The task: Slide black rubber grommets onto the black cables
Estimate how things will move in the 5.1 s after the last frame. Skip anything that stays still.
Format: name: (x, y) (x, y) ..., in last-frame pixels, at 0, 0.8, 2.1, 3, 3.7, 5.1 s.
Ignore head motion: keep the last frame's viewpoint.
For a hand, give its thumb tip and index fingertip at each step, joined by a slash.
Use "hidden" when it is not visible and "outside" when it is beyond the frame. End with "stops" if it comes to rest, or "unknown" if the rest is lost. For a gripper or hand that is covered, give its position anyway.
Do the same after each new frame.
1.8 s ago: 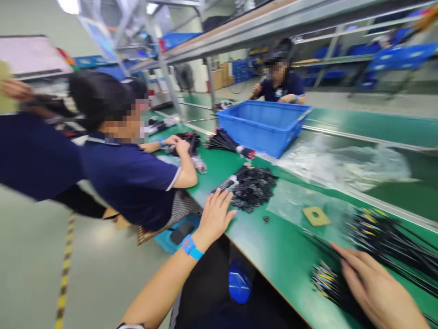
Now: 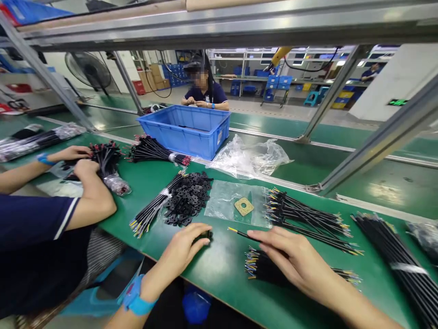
black cable with colored wire ends: (274, 249) (262, 271) (269, 289) (271, 308) (307, 224) hidden
black rubber grommet: (207, 235) (213, 262) (226, 281) (239, 309) hidden hidden
left hand: (207, 238)/(212, 231) (208, 268)/(214, 252) (233, 289)/(229, 271) (247, 319)/(245, 297) (216, 264)/(217, 253) (202, 240)/(210, 232)
right hand: (265, 242)/(247, 233) (262, 274)/(240, 262) (267, 299)/(243, 282) (245, 307)/(247, 324) (293, 215)/(291, 215) (262, 219)/(254, 217)

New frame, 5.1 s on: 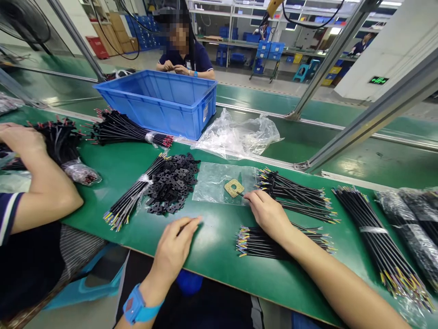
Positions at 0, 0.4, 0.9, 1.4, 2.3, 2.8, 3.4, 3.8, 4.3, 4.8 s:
black cable with colored wire ends: (274, 212) (272, 211) (259, 233) (259, 260) (260, 265) (265, 284) (274, 282) (296, 196) hidden hidden
black rubber grommet: hidden (194, 224) (198, 241) (202, 259) (211, 266) (226, 281) (241, 279) hidden hidden hidden
black cable with colored wire ends: hidden hidden hidden hidden hidden hidden hidden hidden (281, 231) (280, 212)
left hand: (190, 227)/(198, 218) (189, 227)/(195, 219) (193, 243)/(195, 236) (199, 261)/(200, 248) (208, 268)/(209, 258) (226, 282)/(225, 278) (224, 300)/(212, 242) (176, 203)/(169, 190) (178, 208)/(177, 199) (181, 208)/(182, 205)
right hand: (252, 200)/(243, 199) (253, 203)/(243, 199) (251, 232)/(234, 226) (256, 265)/(231, 256) (255, 276)/(233, 264) (243, 284)/(237, 280) (246, 284)/(240, 283) (281, 189)/(278, 188) (263, 228)/(261, 227) (255, 203)/(248, 202)

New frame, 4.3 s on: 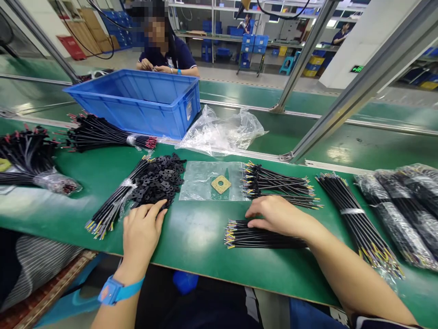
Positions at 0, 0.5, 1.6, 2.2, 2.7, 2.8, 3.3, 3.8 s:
black cable with colored wire ends: (267, 222) (265, 204) (246, 230) (239, 251) (240, 252) (239, 253) (236, 269) (240, 277)
black rubber grommet: hidden hidden (183, 237) (188, 247) (191, 258) (198, 257) (200, 274) (207, 282)
left hand: (164, 210)/(163, 201) (167, 210)/(169, 206) (177, 243)/(184, 228) (182, 248)/(188, 234) (194, 260)/(191, 246) (202, 261)/(202, 248) (209, 281)/(197, 258) (214, 290)/(205, 255)
right hand: (249, 221)/(248, 220) (241, 197)/(235, 197) (237, 229)/(220, 226) (237, 259)/(212, 248) (238, 255)/(215, 250) (238, 264)/(215, 252) (226, 275)/(217, 270) (221, 280)/(219, 283)

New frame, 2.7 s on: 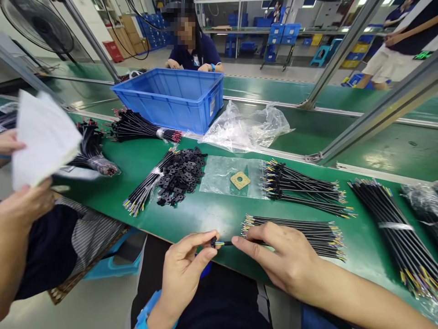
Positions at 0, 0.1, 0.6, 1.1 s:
black cable with colored wire ends: (261, 244) (261, 245) (257, 259) (260, 268)
black rubber grommet: (214, 242) (219, 243) (222, 258) (228, 266)
left hand: (216, 245)/(214, 232) (223, 247)/(223, 235) (229, 266)/(219, 243) (233, 275)/(227, 241)
right hand: (259, 247)/(236, 238) (260, 255)/(237, 241) (247, 263)/(237, 257) (242, 266)/(238, 269)

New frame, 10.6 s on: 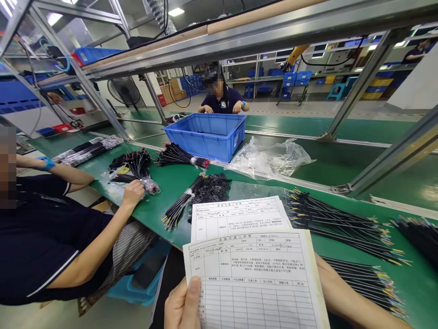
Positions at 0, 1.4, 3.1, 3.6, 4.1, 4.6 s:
stack of printed paper forms: (252, 270) (248, 274) (244, 265) (244, 264) (245, 275) (245, 279)
left hand: (196, 275)/(207, 268) (192, 277)/(200, 261) unknown
right hand: (285, 248)/(270, 245) (280, 267)/(265, 252) (278, 256)/(261, 245) (279, 256)/(262, 245) (280, 271)/(263, 254) (276, 279)/(260, 270)

